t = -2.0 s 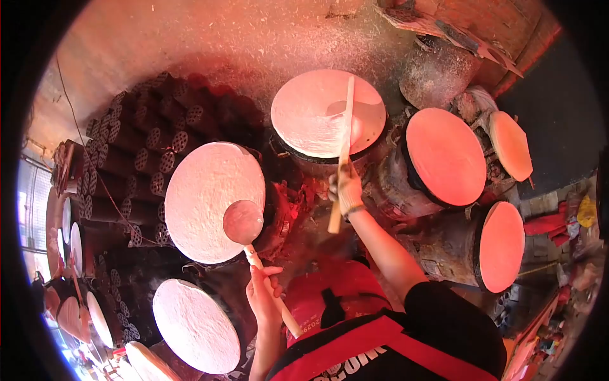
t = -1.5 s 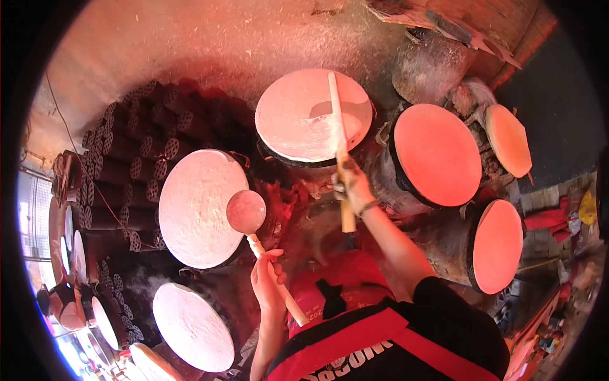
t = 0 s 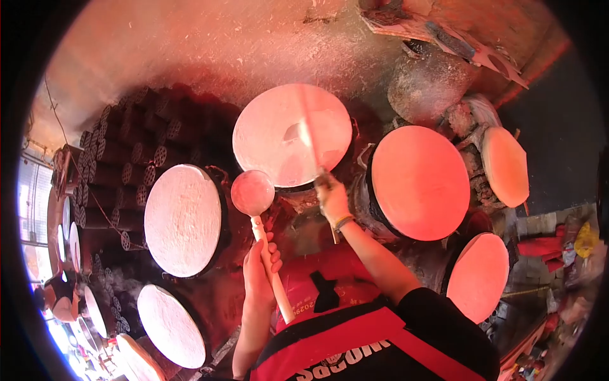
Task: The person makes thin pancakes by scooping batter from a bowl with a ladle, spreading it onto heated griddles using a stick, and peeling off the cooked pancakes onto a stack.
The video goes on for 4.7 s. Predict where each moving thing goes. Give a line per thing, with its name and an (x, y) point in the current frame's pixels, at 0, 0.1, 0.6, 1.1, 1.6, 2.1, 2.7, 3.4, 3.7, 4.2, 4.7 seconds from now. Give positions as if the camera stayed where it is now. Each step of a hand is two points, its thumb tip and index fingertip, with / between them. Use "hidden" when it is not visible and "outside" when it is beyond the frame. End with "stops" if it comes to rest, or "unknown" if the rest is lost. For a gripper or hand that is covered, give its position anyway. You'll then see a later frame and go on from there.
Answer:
metal ladle with wooden handle: (262, 238) (264, 239) (268, 240) (284, 180) (250, 228) (290, 210) (297, 206) (253, 280) (279, 287) (351, 272) (390, 235)
flat wooden spreading stick: (317, 164) (305, 162) (338, 157) (312, 193) (298, 195) (363, 195) (323, 197) (338, 228) (337, 224) (482, 216) (551, 241)
thin round pancake: (479, 277) (479, 277) (479, 277) (479, 277) (479, 277) (479, 277) (479, 277) (479, 277) (479, 277) (483, 282) (512, 281)
left hand: (259, 240)/(267, 233) (261, 241)/(270, 237) (264, 235)/(275, 235) (287, 174)/(285, 177) (251, 217)/(257, 219) (298, 203)/(296, 207) (297, 201)/(299, 202) (256, 276)/(264, 276) (278, 284)/(287, 283) (347, 269)/(361, 265) (389, 231)/(399, 233)
right hand: (317, 180)/(319, 171) (318, 179)/(318, 172) (339, 168)/(338, 162) (319, 215)/(317, 208) (319, 219)/(318, 204) (368, 216)/(367, 204) (339, 240)/(339, 225) (339, 273)/(347, 257) (355, 271)/(365, 252) (471, 245)/(483, 243) (538, 251)/(535, 254)

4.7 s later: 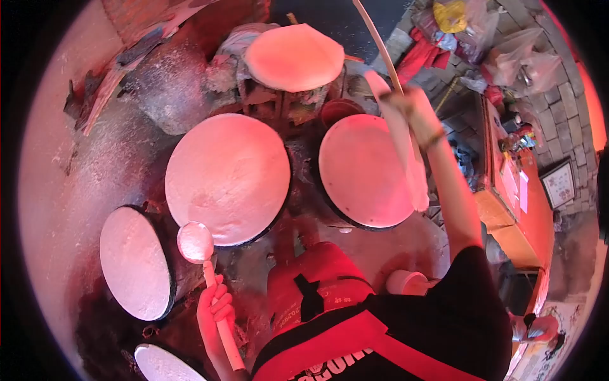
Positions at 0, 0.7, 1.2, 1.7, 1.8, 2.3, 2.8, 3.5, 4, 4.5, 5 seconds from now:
metal ladle with wooden handle: (213, 289) (288, 308) (380, 370) (436, 349) (443, 339) (420, 361) (417, 343) (504, 364) (476, 359) (464, 365) (520, 249)
flat wooden spreading stick: (390, 69) (335, 55) (296, 91) (415, 379) (418, 377) (424, 376) (418, 361) (466, 380) (450, 354) (410, 252) (458, 147)
thin round pancake: (400, 143) (291, 57) stops
left hand: (210, 287)/(218, 278) (283, 297)/(281, 286) (375, 372)/(372, 368) (435, 353)/(433, 351) (441, 343)/(440, 341) (423, 357)/(424, 360) (414, 342)/(418, 342) (501, 368)/(501, 366) (473, 360)/(476, 358) (464, 365)/(467, 365) (522, 248)/(514, 249)
right hand: (385, 96)/(387, 102) (325, 69)/(325, 73) (291, 109)/(288, 116) (415, 380)/(410, 379) (419, 378)/(416, 376) (429, 379)/(422, 373) (416, 361)/(413, 365) (446, 371)/(455, 377) (442, 333)/(447, 345) (445, 224)/(439, 226) (479, 174)/(466, 178)

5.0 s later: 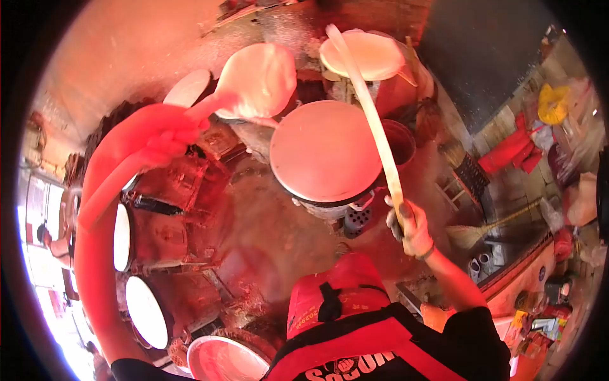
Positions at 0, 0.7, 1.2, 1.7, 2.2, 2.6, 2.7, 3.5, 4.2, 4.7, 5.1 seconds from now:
metal ladle with wooden handle: (190, 119) (346, 151) (299, 76) (221, 171) (206, 197) (213, 200) (218, 206) (247, 235) (238, 247) (234, 224) (204, 232)
flat wooden spreading stick: (378, 133) (379, 168) (351, 173) (333, 179) (331, 172) (316, 157) (329, 160) (337, 145) (353, 138) (347, 169) (317, 185)
left hand: (190, 118)/(197, 126) (346, 152)/(343, 143) (303, 66)/(314, 69) (230, 168)/(225, 177) (217, 192)/(213, 198) (223, 194)/(221, 202) (226, 198)/(226, 204) (259, 226)/(256, 219) (253, 244)/(247, 235) (249, 224)/(249, 219) (213, 231)/(218, 225)
right hand: (406, 204)/(389, 201) (378, 212)/(385, 196) (339, 214)/(351, 198) (324, 195)/(333, 190) (327, 179)/(334, 174) (316, 173)/(322, 168) (332, 187)/(335, 180) (350, 162)/(348, 155) (380, 152)/(373, 151) (376, 202)/(370, 196) (302, 217)/(299, 207)

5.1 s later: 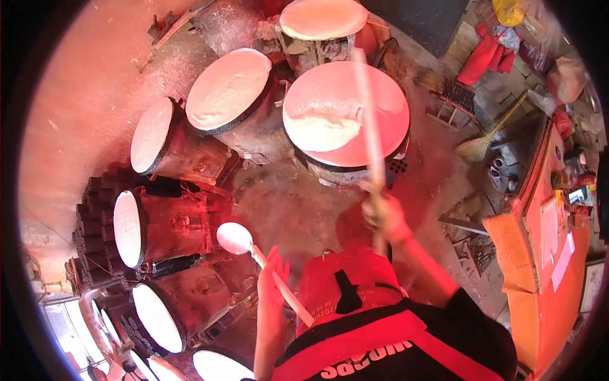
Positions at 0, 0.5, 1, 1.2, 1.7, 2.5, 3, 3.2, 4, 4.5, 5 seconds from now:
metal ladle with wooden handle: (264, 265) (251, 305) (264, 279) (276, 269) (325, 237) (344, 217) (331, 187) (343, 174) (268, 213) (157, 213) (136, 184)
flat wooden spreading stick: (374, 152) (305, 155) (316, 170) (373, 166) (403, 132) (401, 147) (400, 153) (386, 162) (396, 185) (240, 114) (185, 129)
left hand: (276, 259)/(274, 249) (260, 301)/(258, 289) (273, 271)/(277, 261) (289, 262)/(293, 263) (328, 234)/(332, 231) (350, 214)/(352, 213) (336, 178)/(336, 184) (349, 166)/(346, 169) (272, 204)/(277, 208) (157, 209)/(164, 206) (138, 181)/(140, 183)
right hand: (376, 192)/(363, 184) (301, 173)/(304, 163) (323, 186)/(319, 184) (386, 186)/(378, 180) (424, 151)/(412, 147) (405, 163)/(401, 156) (416, 182)/(410, 175) (397, 185)/(391, 180) (395, 218)/(399, 211) (258, 143)/(261, 141) (211, 121)/(208, 113)

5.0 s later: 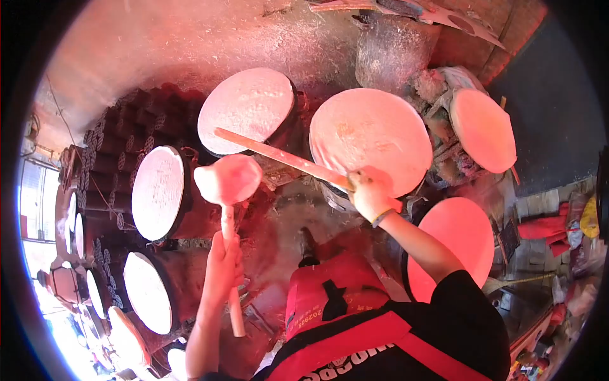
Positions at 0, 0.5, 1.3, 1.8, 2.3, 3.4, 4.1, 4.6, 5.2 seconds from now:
metal ladle with wooden handle: (228, 238) (237, 159) (273, 112) (380, 87) (426, 124) (279, 158) (256, 196) (271, 223) (278, 237)
flat wooden spreading stick: (309, 168) (425, 86) (513, 82) (454, 106) (465, 97) (378, 177) (371, 152) (385, 148) (380, 150)
thin round pancake: (370, 142) (372, 149) (443, 130) (495, 124) (484, 131) stops
left hand: (234, 238)/(234, 237) (239, 153)/(248, 158) (279, 101)/(294, 105) (367, 79)/(392, 86) (432, 122)/(434, 131) (283, 150)/(289, 158) (267, 195)/(266, 200) (282, 221)/(284, 221) (291, 238)/(291, 232)
right hand: (349, 188)/(350, 175) (434, 123)/(435, 123) (509, 96)/(505, 96) (491, 133)/(492, 128) (468, 142)/(471, 146) (362, 190)/(373, 186) (367, 167)/(369, 161) (390, 169)/(386, 170) (414, 184)/(404, 177)

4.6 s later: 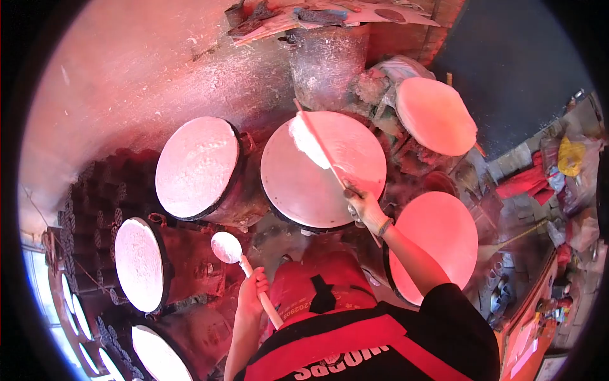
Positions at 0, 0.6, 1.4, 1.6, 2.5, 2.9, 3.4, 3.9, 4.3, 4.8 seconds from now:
metal ladle with wooden handle: (248, 273) (259, 285) (254, 281) (229, 286) (187, 315) (197, 315) (223, 310) (262, 300) (278, 296) (277, 295)
flat wooden spreading stick: (336, 171) (331, 176) (335, 224) (345, 247) (254, 183) (296, 232) (325, 240) (356, 220) (359, 223) (349, 234)
left hand: (258, 268)/(260, 268) (271, 283)/(269, 276) (267, 281)/(266, 273) (242, 290)/(243, 282) (197, 319)/(197, 312) (208, 322)/(208, 312) (236, 316)/(237, 308) (276, 304)/(276, 298) (284, 297)/(288, 296) (284, 296)/(287, 295)
right hand: (346, 191)/(342, 192) (374, 200)/(362, 195) (365, 259)/(361, 248) (344, 278)/(344, 262) (245, 194)/(251, 187) (290, 242)/(297, 232) (324, 257)/(320, 250) (366, 246)/(362, 241) (357, 228)/(358, 215) (347, 240)/(352, 227)

